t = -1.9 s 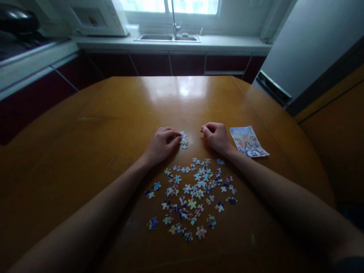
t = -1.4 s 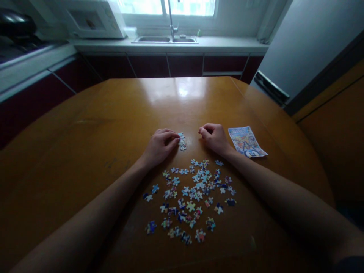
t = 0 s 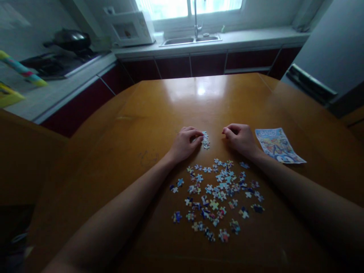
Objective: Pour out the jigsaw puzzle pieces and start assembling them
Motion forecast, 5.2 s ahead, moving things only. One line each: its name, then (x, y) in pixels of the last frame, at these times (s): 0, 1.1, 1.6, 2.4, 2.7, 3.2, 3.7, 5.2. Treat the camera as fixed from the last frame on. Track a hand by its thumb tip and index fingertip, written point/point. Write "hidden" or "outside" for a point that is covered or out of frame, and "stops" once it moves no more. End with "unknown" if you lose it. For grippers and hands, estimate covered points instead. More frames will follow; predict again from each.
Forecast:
pale multicolored jigsaw piece: hidden hidden hidden hidden hidden hidden (200, 161) (207, 150)
left hand: (203, 137)/(204, 138) (203, 137)/(205, 138) (203, 137)/(205, 138) (203, 137)/(204, 137) (203, 137)/(204, 137) (203, 136)/(204, 137) (203, 136)/(204, 136) (206, 145)/(209, 144)
right hand: (225, 130)/(223, 136) (224, 130)/(223, 136) (224, 130)/(223, 136) (213, 223)/(214, 224) (212, 217)/(210, 218) (206, 227)/(205, 220) (208, 168)/(198, 167) (210, 150)/(209, 151)

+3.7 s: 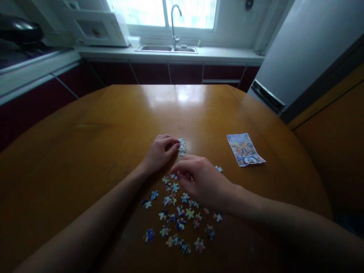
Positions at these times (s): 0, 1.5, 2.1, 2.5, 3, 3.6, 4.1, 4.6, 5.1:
pale multicolored jigsaw piece: (173, 171) (184, 158) (183, 158) (183, 157) (183, 157) (183, 157) (184, 154) stops
left hand: (179, 144)/(181, 144) (183, 153)/(185, 152) (182, 154)/(185, 152) (180, 149)/(185, 145) (182, 150)/(184, 139) (179, 154)/(186, 149) (183, 156)/(186, 150) (178, 144)/(182, 143) (181, 147)/(183, 143)
right hand: (181, 177)/(171, 177) (187, 158)/(186, 159) (186, 158)/(185, 160) (196, 144)/(191, 144) (194, 147)/(190, 147) (190, 153)/(189, 155) (189, 152)/(188, 155) (193, 146)/(189, 146) (194, 147)/(189, 146)

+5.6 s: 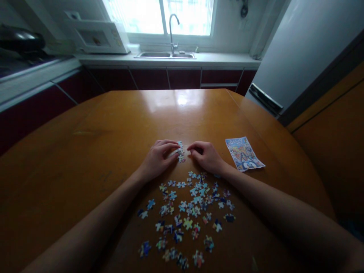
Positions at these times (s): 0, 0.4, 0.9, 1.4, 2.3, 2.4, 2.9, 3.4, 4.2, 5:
right hand: (192, 152)/(187, 152) (193, 151)/(187, 151) (193, 151)/(187, 151) (192, 151)/(187, 151) (194, 149)/(189, 149) (194, 148)/(189, 149) (195, 148)/(190, 148) stops

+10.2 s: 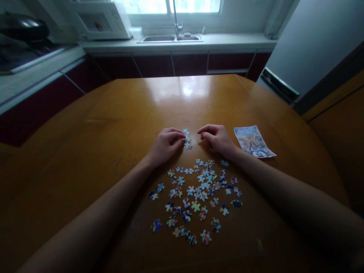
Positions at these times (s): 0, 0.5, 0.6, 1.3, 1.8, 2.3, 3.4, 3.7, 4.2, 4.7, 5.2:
left hand: (184, 139)/(187, 139) (185, 139)/(187, 139) (185, 139)/(187, 139) (185, 140)/(187, 140) (185, 140)/(188, 140) (185, 140)/(187, 138) (184, 138)/(186, 137) (181, 136)/(183, 136) (177, 131)/(178, 132) (193, 153)/(196, 153) (200, 169)/(203, 173)

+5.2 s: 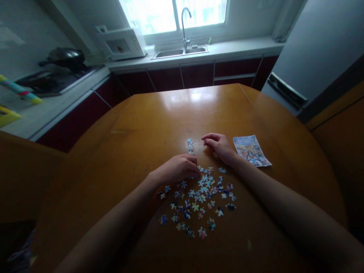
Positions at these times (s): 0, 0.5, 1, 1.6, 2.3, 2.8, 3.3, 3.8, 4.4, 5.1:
pinkish purple jigsaw piece: (230, 187) (230, 187) (230, 187) (230, 187) (230, 187) (229, 185) (229, 179) (230, 178) (230, 179) hidden
left hand: (200, 175)/(202, 179) (204, 172)/(208, 174) (206, 173)/(207, 175) (178, 140)/(173, 150) (181, 143)/(172, 151) stops
right hand: (206, 142)/(202, 140) (205, 141)/(202, 140) (205, 141)/(202, 140) (206, 140)/(203, 139) (219, 135)/(216, 134) (233, 186)/(227, 188) (232, 183)/(232, 182) (236, 179)/(233, 180) (236, 180)/(233, 181) (225, 190)/(223, 193)

